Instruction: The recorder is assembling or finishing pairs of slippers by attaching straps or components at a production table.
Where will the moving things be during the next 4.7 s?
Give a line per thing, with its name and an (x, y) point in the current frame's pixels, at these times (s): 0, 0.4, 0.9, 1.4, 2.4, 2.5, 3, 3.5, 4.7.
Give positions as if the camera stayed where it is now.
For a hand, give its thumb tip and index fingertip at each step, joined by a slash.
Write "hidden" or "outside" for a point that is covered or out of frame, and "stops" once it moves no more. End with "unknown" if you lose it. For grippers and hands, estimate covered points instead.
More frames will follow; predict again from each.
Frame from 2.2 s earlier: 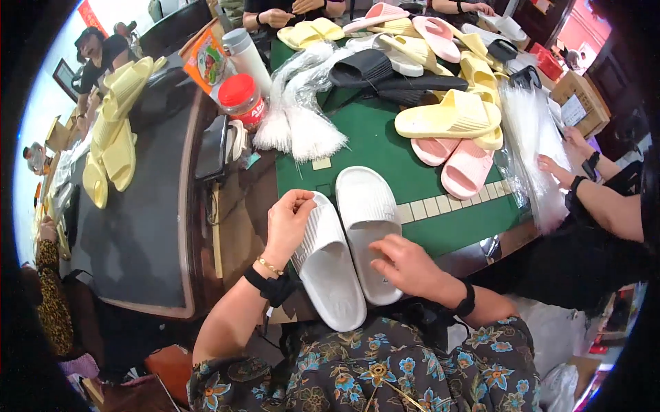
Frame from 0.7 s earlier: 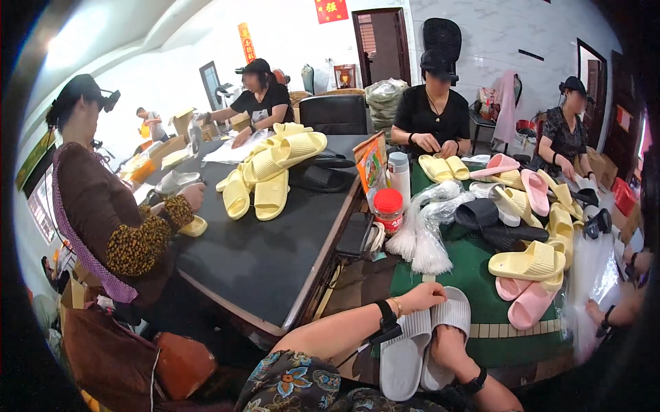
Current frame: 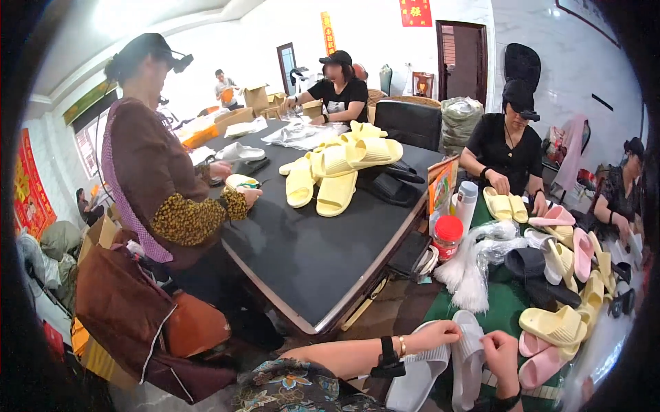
white ribbed slipper: (467, 358) (461, 372) (456, 374) stops
thin clear plastic tie: hidden hidden (470, 322) (469, 318) (455, 331) stops
left hand: (458, 337)/(457, 338) (462, 329)/(461, 331) (466, 332)/(464, 331) (467, 329)/(463, 327) (451, 331)/(453, 322) (451, 332)/(454, 323) (450, 333)/(453, 324) (451, 333)/(454, 323) (455, 334)/(453, 333)
right hand: (481, 344)/(480, 344) (475, 340)/(479, 334) (474, 323)/(474, 318) (474, 318)/(473, 316) (460, 334)/(459, 331) (460, 333)/(459, 330) (459, 334)/(459, 330) (458, 334)/(457, 332) (460, 334)/(460, 336)

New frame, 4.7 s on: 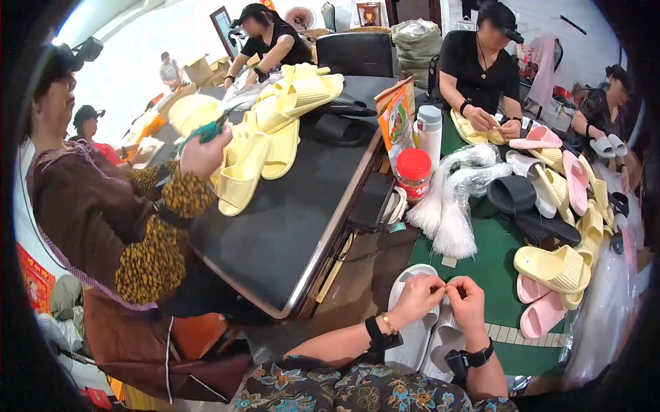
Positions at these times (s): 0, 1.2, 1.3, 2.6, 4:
white ribbed slipper: (445, 340) (458, 331) (459, 331) (600, 252) (600, 252)
yellow ribbed slipper: hidden (264, 165) (264, 158) (413, 353) (428, 328)
yellow ribbed slipper with size sticker: hidden (260, 188) (260, 184) (395, 266) (467, 313)
left hand: (443, 288)/(441, 286) (260, 209)/(242, 185) (254, 204)/(238, 181) (389, 308)/(393, 290) (410, 333)/(415, 295)
right hand: (449, 287)/(450, 288) (450, 327)/(464, 290) (451, 326)/(464, 291) (439, 334)/(437, 314) (467, 308)/(486, 291)

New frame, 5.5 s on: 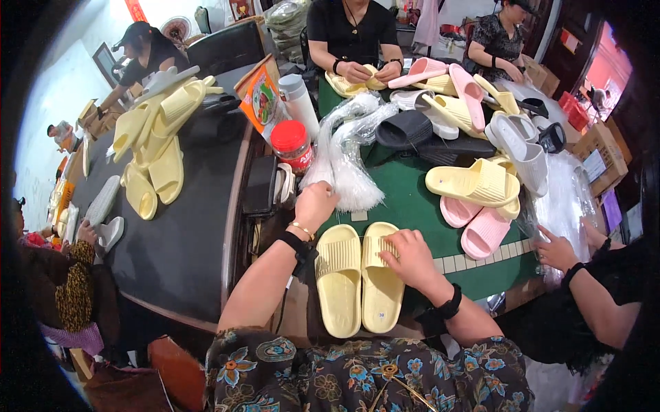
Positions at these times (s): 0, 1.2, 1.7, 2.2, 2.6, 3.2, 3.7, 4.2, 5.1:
thin clear plastic tie: hidden hidden hidden (332, 230) (304, 319) (310, 336) (322, 266) (356, 275) (359, 339)
left hand: (336, 196)/(328, 191) (338, 200)/(331, 199) (333, 200)/(330, 205) (331, 239)/(322, 247) (299, 337)/(289, 335) (300, 346)/(291, 345) (283, 272)/(279, 267) (335, 290)/(342, 276) (339, 345)/(340, 339)
right hand: (382, 255)/(389, 241) (366, 227)/(369, 218) (348, 198)/(339, 182) (350, 204)/(340, 190) (351, 202)/(339, 182) (364, 192)/(352, 168) (375, 267)/(368, 275) (366, 278)/(367, 274) (381, 348)/(374, 343)

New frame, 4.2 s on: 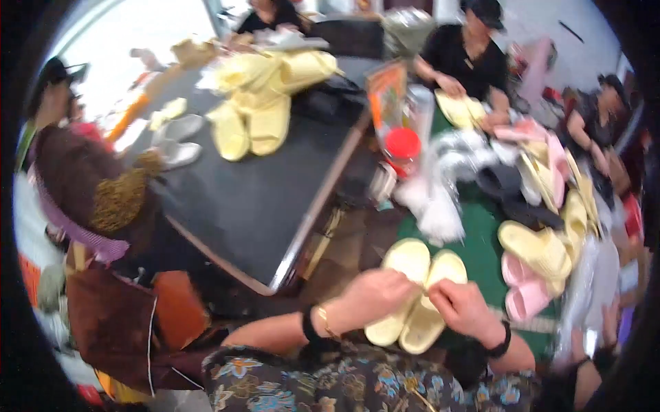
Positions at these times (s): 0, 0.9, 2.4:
thin clear plastic tie: (424, 291) (388, 351) (431, 252)
left hand: (399, 298)/(412, 287) (368, 349)/(373, 344) (397, 241)/(396, 228)
right hand: (432, 297)/(433, 294) (402, 367)/(398, 360) (469, 258)/(470, 256)

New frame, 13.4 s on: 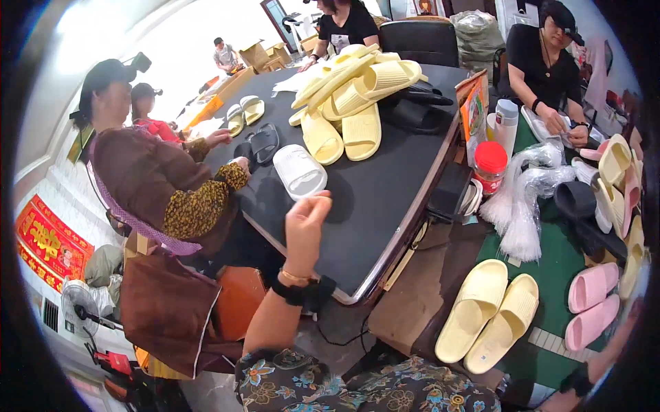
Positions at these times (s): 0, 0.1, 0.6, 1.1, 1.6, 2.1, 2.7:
yellow ribbed slipper: (471, 310) (471, 310) (471, 310) (527, 302) (619, 245) stops
yellow ribbed slipper with size sticker: (503, 322) (503, 322) (503, 322) (577, 295) (620, 287) stops
light grey ribbed slipper: (301, 174) (302, 173) (297, 172) (301, 189) (474, 293) (466, 313) (479, 309)
light grey ribbed slipper with size sticker: (292, 156) (293, 154) (304, 156) (312, 150) (543, 253) (538, 321) (514, 317)
left hand: (327, 203)/(330, 203) (305, 200)/(301, 199) (289, 191)/(297, 188) (292, 233)/(291, 221) (426, 292)/(440, 278) (431, 277)/(442, 273) (465, 302)/(476, 257)
right hand: (621, 288)/(621, 280) (610, 262)/(609, 251) (522, 335)/(545, 314) (593, 297)/(606, 280) (582, 293)/(576, 284) (573, 304)/(569, 297) (532, 319)/(548, 294)

